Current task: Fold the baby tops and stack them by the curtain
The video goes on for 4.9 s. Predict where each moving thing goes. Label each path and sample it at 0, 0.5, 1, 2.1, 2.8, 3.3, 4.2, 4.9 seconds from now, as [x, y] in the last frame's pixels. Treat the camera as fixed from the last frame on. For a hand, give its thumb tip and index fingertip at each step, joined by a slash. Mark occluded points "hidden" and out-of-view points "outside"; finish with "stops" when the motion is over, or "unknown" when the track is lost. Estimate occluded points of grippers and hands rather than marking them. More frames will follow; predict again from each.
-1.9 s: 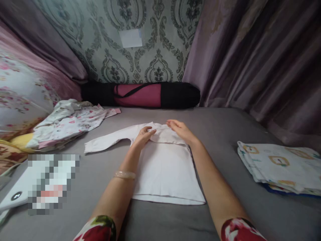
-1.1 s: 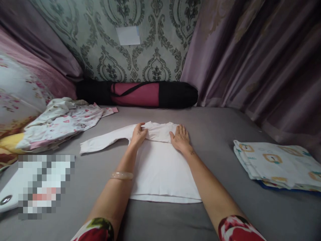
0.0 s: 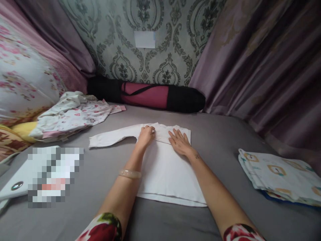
white long-sleeved baby top: [167, 161] [163, 161] [161, 161] stops
left hand: [153, 133]/[155, 130] [146, 124]/[147, 123] [144, 123]/[144, 123] [143, 125]/[142, 124] [144, 125]/[143, 125] unknown
right hand: [170, 138]/[170, 132] [153, 137]/[157, 130] [150, 133]/[154, 127] [156, 127]/[161, 122] [166, 130]/[172, 125] [179, 131]/[186, 127] [159, 130]/[162, 123] [143, 132]/[143, 130]

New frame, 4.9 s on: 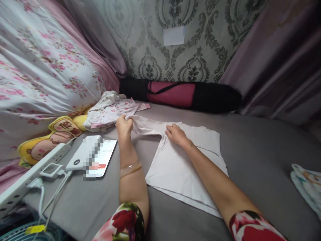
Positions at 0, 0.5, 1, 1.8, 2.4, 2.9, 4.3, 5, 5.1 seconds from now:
left hand: [130, 120]/[131, 118] [144, 102]/[140, 103] [167, 105]/[164, 107] [162, 122]/[163, 116] [166, 135]/[170, 125] [181, 131]/[182, 125] [179, 129]/[173, 123] [178, 129]/[170, 124] [178, 130]/[170, 125]
right hand: [167, 131]/[166, 129] [159, 135]/[165, 124] [169, 130]/[169, 125] [196, 135]/[192, 128] [206, 137]/[203, 129] [186, 134]/[185, 126] [191, 134]/[195, 128] [202, 134]/[208, 130] [203, 134]/[209, 131]

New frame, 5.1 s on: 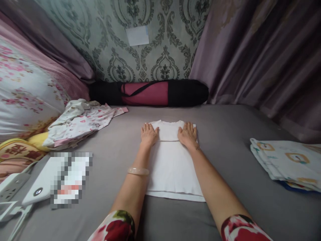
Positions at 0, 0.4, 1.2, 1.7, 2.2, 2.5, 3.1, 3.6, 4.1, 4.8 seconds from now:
left hand: [158, 128]/[150, 125] [150, 126]/[149, 124] [142, 128]/[143, 125] [143, 129]/[144, 125] [148, 128]/[149, 125] [157, 131]/[152, 127] [157, 130]/[152, 127] [159, 135]/[153, 127] [173, 186]/[171, 165] [130, 198]/[138, 189]
right hand: [181, 128]/[187, 123] [177, 129]/[181, 122] [168, 128]/[174, 123] [153, 128]/[157, 121] [156, 126]/[160, 121] [164, 129]/[168, 123] [182, 155]/[180, 142] [212, 235]/[193, 208] [179, 185]/[171, 168] [218, 206]/[207, 197]

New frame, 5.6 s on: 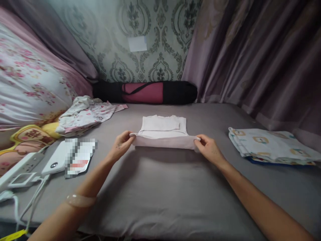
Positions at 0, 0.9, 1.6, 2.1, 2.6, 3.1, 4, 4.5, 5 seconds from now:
white long-sleeved baby top: [164, 133] [166, 126] stops
left hand: [135, 136]/[136, 137] [145, 116]/[145, 115] [146, 117]/[143, 119] [163, 123]/[161, 117] [163, 124]/[160, 119] [159, 120]/[157, 116] [162, 125]/[161, 120] [158, 122]/[156, 118] [155, 121]/[152, 118]
right hand: [195, 140]/[193, 140] [186, 118]/[186, 117] [186, 119]/[187, 121] [165, 122]/[165, 116] [165, 124]/[165, 119] [163, 122]/[163, 116] [164, 124]/[165, 118] [168, 122]/[169, 117] [170, 123]/[173, 117]

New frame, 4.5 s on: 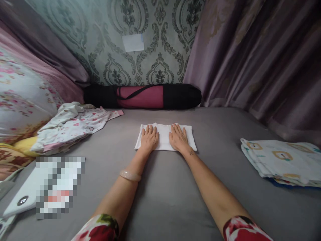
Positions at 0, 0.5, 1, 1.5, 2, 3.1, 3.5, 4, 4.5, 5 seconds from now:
left hand: [158, 133]/[156, 127] [155, 132]/[151, 127] [151, 132]/[147, 127] [147, 132]/[142, 127] [151, 132]/[146, 127] [162, 135]/[159, 128] [160, 134]/[160, 128] [149, 132]/[151, 126] [156, 135]/[151, 128] [151, 129]/[149, 127]
right hand: [170, 133]/[171, 126] [173, 133]/[175, 126] [177, 132]/[181, 126] [183, 132]/[187, 126] [181, 132]/[184, 126] [171, 134]/[173, 127] [167, 134]/[168, 127] [156, 136]/[158, 129] [176, 135]/[178, 127] [178, 131]/[180, 125]

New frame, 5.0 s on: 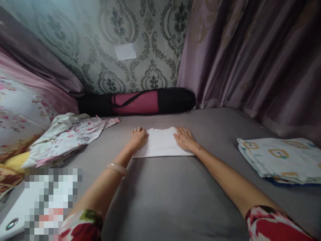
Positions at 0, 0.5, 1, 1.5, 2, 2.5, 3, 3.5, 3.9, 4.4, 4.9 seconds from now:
white long-sleeved baby top: [163, 143] [163, 142] [163, 130] [165, 167] [162, 168] stops
left hand: [148, 134]/[146, 132] [144, 133]/[145, 133] [134, 123]/[136, 120] [130, 178]/[141, 175] [162, 158]/[159, 147] [162, 158]/[158, 148] [158, 151]/[154, 144] [147, 152]/[144, 145] [138, 159]/[138, 150] [135, 160]/[138, 153] [135, 160]/[137, 153]
right hand: [175, 134]/[177, 128] [179, 131]/[178, 129] [190, 123]/[186, 121] [204, 171]/[192, 169] [167, 158]/[165, 146] [166, 158]/[165, 147] [166, 154]/[163, 145] [178, 150]/[178, 141] [181, 149]/[181, 140] [171, 150]/[171, 141] [161, 154]/[163, 144]

